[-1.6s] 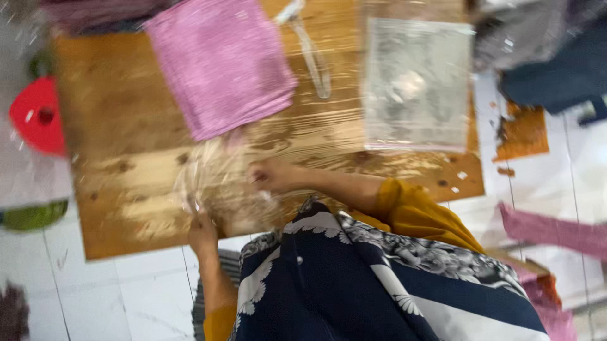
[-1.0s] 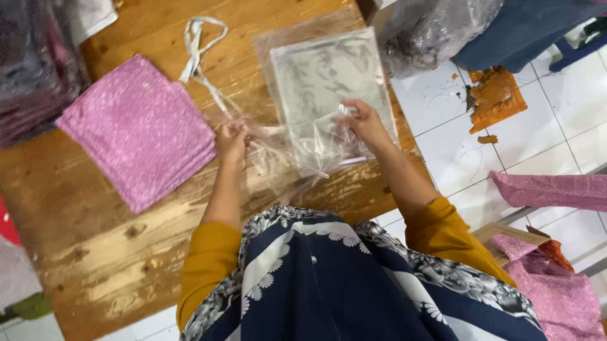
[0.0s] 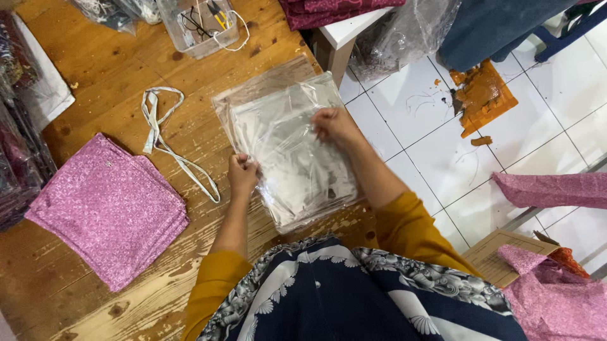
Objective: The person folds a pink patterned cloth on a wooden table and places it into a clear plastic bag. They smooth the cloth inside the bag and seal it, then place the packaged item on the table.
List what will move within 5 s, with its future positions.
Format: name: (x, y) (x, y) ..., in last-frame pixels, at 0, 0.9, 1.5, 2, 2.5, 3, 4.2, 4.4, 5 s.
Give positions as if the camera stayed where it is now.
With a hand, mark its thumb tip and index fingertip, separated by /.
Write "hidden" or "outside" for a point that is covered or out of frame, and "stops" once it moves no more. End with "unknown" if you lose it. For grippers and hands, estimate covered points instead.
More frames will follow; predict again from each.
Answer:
clear plastic bag: (294, 153) (304, 152) (313, 164) stops
folded pink patterned cloth: (109, 208) (109, 208) (109, 208) (134, 255) (92, 286) (86, 308) outside (206, 333) (194, 335)
left hand: (257, 162)/(248, 159) (280, 170)/(267, 155) (218, 210)/(209, 202) (182, 275)/(169, 277) (179, 269)/(176, 269) (161, 273)/(183, 260) (202, 312)/(191, 304) (206, 312)/(199, 307) (197, 316)/(191, 317)
right hand: (312, 122)/(312, 126) (301, 155)/(297, 132) (318, 155)/(315, 134) (231, 205)/(223, 200) (202, 258)/(186, 254) (186, 255)/(185, 256) (239, 252)/(230, 250) (247, 239)/(237, 239) (219, 247)/(223, 249)

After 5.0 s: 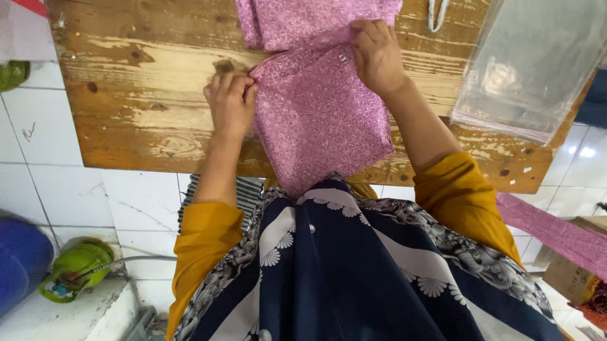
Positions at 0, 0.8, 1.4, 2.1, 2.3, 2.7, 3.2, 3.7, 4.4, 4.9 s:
folded pink patterned cloth: (321, 106) (313, 119) (311, 104) (315, 107) (317, 109) (319, 111) (324, 111) (340, 121) (349, 117) (345, 113)
left hand: (256, 86)/(250, 81) (258, 137)/(258, 131) (243, 92)/(229, 70) (263, 102)/(250, 77) (255, 100)/(246, 79) (251, 94)/(247, 91) (265, 96)/(260, 90) (361, 79)/(358, 73) (360, 82)/(365, 62) (353, 73)/(360, 42)
right hand: (360, 41)/(360, 46) (382, 124)/(375, 127) (345, 85)/(337, 91) (352, 68)/(353, 54) (360, 62)/(356, 64) (355, 47)/(355, 53) (390, 52)/(385, 57) (375, 85)/(377, 84) (383, 83)/(385, 74) (409, 56)/(406, 52)

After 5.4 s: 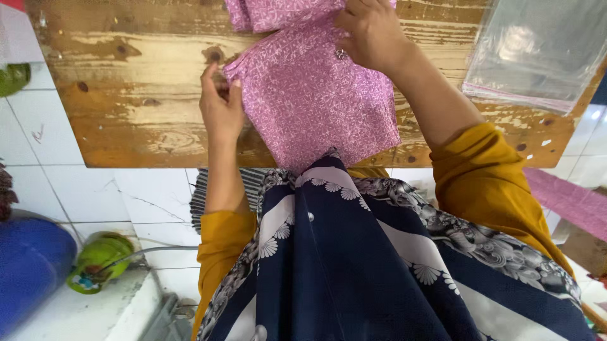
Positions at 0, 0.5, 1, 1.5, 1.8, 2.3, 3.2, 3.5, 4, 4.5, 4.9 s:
folded pink patterned cloth: (316, 95) (316, 93) (319, 101) (316, 104) (316, 107) (319, 103) (317, 97) (319, 101) (319, 92) (301, 96) (325, 104)
left hand: (238, 87)/(216, 67) (242, 81)/(233, 73) (253, 80)/(253, 73) (262, 95)/(252, 89) (260, 91)/(250, 89) (280, 110)/(276, 105) (251, 67)/(241, 49) (264, 84)/(245, 54) (255, 72)/(237, 48) (272, 145)/(262, 138) (276, 135)/(265, 135)
right hand: (339, 41)/(342, 24) (358, 9)/(353, 5) (286, 54)/(273, 26) (316, 34)/(303, 23) (292, 86)/(286, 61) (327, 54)/(337, 62) (341, 42)/(338, 39) (346, 51)/(344, 47) (354, 46)/(357, 23) (346, 93)/(359, 93) (378, 81)/(382, 65)

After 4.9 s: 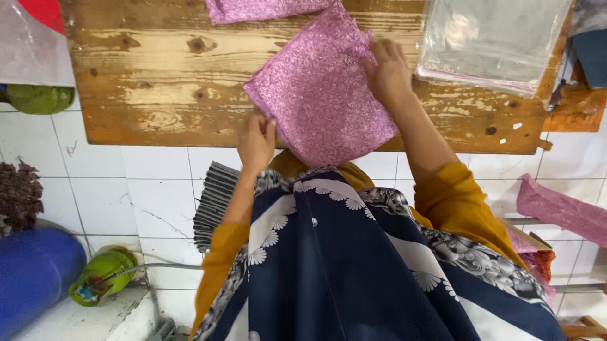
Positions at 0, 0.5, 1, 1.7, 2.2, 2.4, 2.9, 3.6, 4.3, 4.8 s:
folded pink patterned cloth: (321, 90) (324, 96) (335, 96) (372, 89) (415, 29) (410, 26) (409, 43) (396, 49) (399, 48) (390, 56)
left hand: (276, 121)/(266, 124) (261, 98)/(256, 93) (297, 134)/(289, 143) (334, 108)/(316, 88) (363, 47)/(353, 30) (353, 45)/(330, 23) outside (340, 13)/outside (348, 15)/(349, 0) (331, 18)/(331, 6)
right hand: (368, 65)/(371, 49) (342, 40)/(345, 29) (369, 89)/(378, 68) (412, 79)/(415, 58) (465, 15)/outside (466, 48)/(479, 26) outside outside outside outside

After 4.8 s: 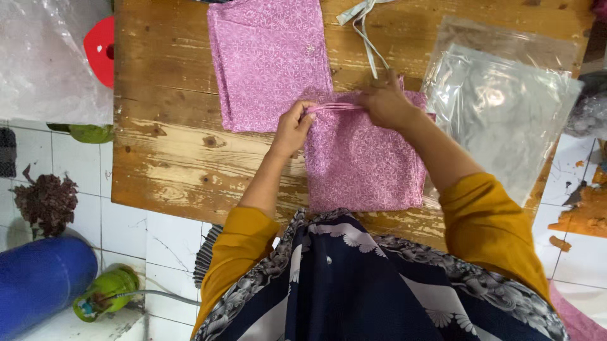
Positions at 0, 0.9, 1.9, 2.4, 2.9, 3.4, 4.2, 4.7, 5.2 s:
folded pink patterned cloth: (363, 152) (350, 145) (358, 134) (371, 128) (381, 137) (372, 160) (371, 181) (362, 178) (364, 184)
white fabric strap: (364, 27) (364, 27) (364, 27) (364, 27) (364, 27) (364, 27) (364, 27) (456, 37) hidden
left hand: (314, 116)/(316, 107) (299, 142)/(304, 137) (309, 82)/(311, 70) (323, 164)/(311, 161) (338, 184)/(324, 170) (327, 198)/(323, 193) (334, 144)/(326, 145) (326, 149)/(324, 147) (333, 165)/(332, 156)
right hand: (355, 101)/(346, 104) (394, 143)/(393, 138) (356, 116)/(360, 87) (387, 154)/(390, 137) (423, 188)/(440, 177) (422, 207)/(433, 190) (433, 152)/(435, 145) (453, 30)/(473, 17) unknown

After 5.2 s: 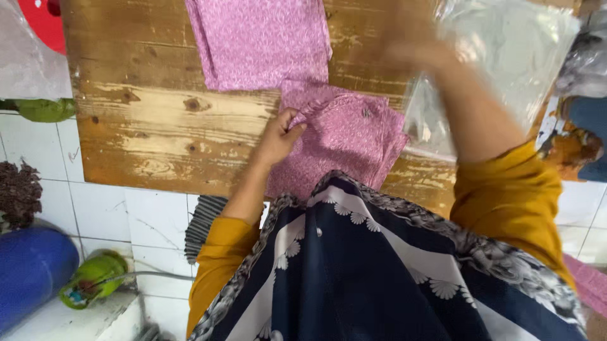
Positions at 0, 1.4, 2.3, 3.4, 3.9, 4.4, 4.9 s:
folded pink patterned cloth: (337, 140) (348, 134) (340, 132) (343, 138) (340, 125) (335, 125) (343, 127)
left hand: (304, 123)/(301, 114) (294, 169)/(284, 166) (292, 153)/(283, 141) (306, 84)/(303, 80) (303, 91)/(287, 58) (295, 91)/(285, 58) (291, 85)/(282, 56)

